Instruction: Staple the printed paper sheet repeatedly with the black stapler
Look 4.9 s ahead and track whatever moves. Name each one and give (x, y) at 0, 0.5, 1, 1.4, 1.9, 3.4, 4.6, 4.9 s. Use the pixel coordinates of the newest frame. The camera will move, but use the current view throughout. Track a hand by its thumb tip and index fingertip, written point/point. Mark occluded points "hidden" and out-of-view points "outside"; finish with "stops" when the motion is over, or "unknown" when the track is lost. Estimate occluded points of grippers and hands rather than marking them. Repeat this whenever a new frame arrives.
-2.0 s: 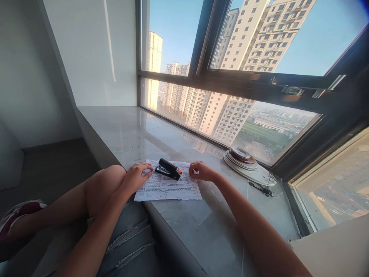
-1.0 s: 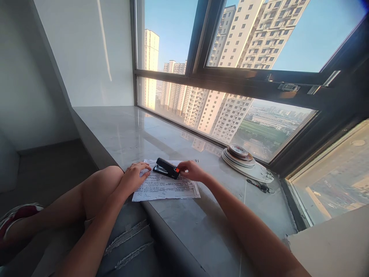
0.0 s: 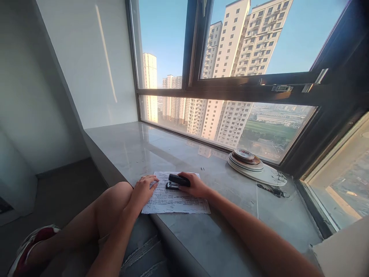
black stapler: (179, 182) (191, 170) (192, 178) (189, 179) (187, 180) (200, 184) (197, 186) (197, 187)
printed paper sheet: (175, 195) (173, 192) (156, 183) (156, 185) (151, 185) (162, 189) stops
left hand: (156, 183)/(159, 181) (182, 184)/(180, 176) (167, 177)/(165, 170) (164, 178)/(164, 172) (174, 187)/(174, 179) (187, 200)/(193, 193) (185, 198)/(190, 190) (185, 198)/(190, 194)
right hand: (180, 187)/(178, 178) (192, 173)/(193, 168) (196, 180)/(195, 179) (195, 181)/(191, 180) (193, 182)/(190, 180) (189, 175)/(198, 181) (190, 179)/(194, 186) (189, 181)/(191, 184)

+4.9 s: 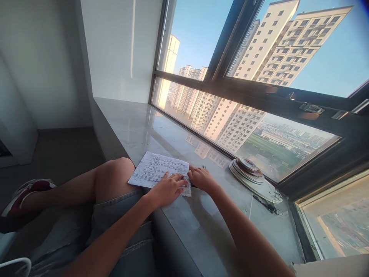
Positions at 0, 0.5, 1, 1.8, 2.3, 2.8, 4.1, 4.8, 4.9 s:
black stapler: (196, 181) (202, 178) (174, 171) (185, 175) (194, 178) (194, 178) (190, 168) (186, 174) (186, 173)
left hand: (184, 188)/(189, 186) (183, 188)/(187, 187) (178, 178)/(179, 181) (179, 187)/(182, 189) (178, 196)/(187, 192) (177, 193)/(184, 190) (166, 183)/(180, 184) (169, 186)/(173, 184) (170, 185)/(173, 184)
right hand: (190, 174)/(191, 177) (202, 189)/(201, 181) (177, 176)/(180, 175) (184, 177)/(188, 176) (200, 168)/(198, 169) (182, 158)/(173, 156) (192, 170)/(191, 161) (187, 171)/(186, 166) (187, 171)/(186, 166)

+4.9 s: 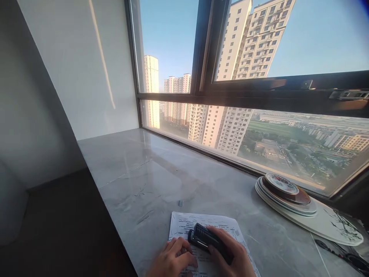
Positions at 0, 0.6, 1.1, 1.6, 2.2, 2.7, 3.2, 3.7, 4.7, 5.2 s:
black stapler: (209, 242) (209, 239) (208, 237) (209, 239) (207, 236) (204, 237) (214, 251) (217, 251) (217, 251) (221, 234)
left hand: (189, 272)/(194, 266) (184, 249)/(191, 244) (178, 232)/(182, 228) (174, 227)/(180, 220) (173, 219)/(179, 213) (172, 218)/(176, 215) (214, 244)/(202, 229) (196, 225)/(192, 222) (173, 209)/(181, 205) (185, 214)/(185, 212)
right hand: (210, 245)/(205, 229) (229, 243)/(213, 225) (229, 243)/(211, 232) (230, 244)/(212, 233) (223, 257)/(209, 238) (221, 259)/(209, 241) (220, 256)/(216, 236) (233, 233)/(229, 232) (231, 248)/(222, 231) (223, 243)/(216, 224)

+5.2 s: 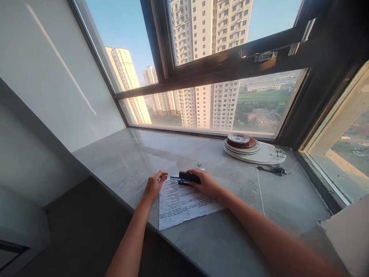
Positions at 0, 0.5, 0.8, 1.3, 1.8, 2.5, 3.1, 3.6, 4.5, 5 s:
left hand: (166, 175)/(167, 175) (171, 180)/(172, 178) (169, 178)/(170, 177) (168, 172)/(169, 170) (171, 177)/(172, 175) (173, 178)/(175, 176) (171, 177)/(174, 173) (177, 186)/(177, 170) (152, 171)/(157, 173) (146, 179)/(150, 174)
right hand: (190, 183)/(186, 174) (191, 183)/(188, 178) (190, 183)/(189, 179) (190, 183)/(190, 179) (190, 183)/(191, 180) (190, 183)/(191, 180) (190, 182)/(191, 180) (189, 183)/(190, 179) (199, 172)/(194, 169) (197, 171)/(193, 167)

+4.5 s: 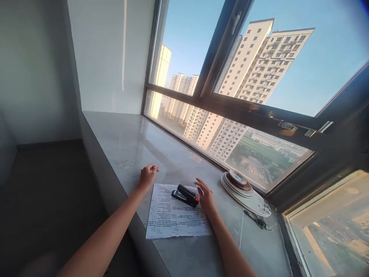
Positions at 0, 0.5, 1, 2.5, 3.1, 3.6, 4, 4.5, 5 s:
black stapler: (186, 196) (186, 196) (186, 196) (214, 206) stops
left hand: (156, 167)/(158, 170) (146, 171)/(150, 168) (144, 169)/(148, 169) (189, 242)/(199, 224) (189, 239)/(199, 221) (190, 239)/(198, 221) unknown
right hand: (196, 188)/(192, 183) (194, 187)/(190, 181) (163, 177)/(159, 173) (214, 198)/(208, 197) (211, 197)/(206, 193) (214, 196)/(208, 193) (211, 196)/(206, 194) (209, 198)/(203, 197) (205, 199)/(202, 201)

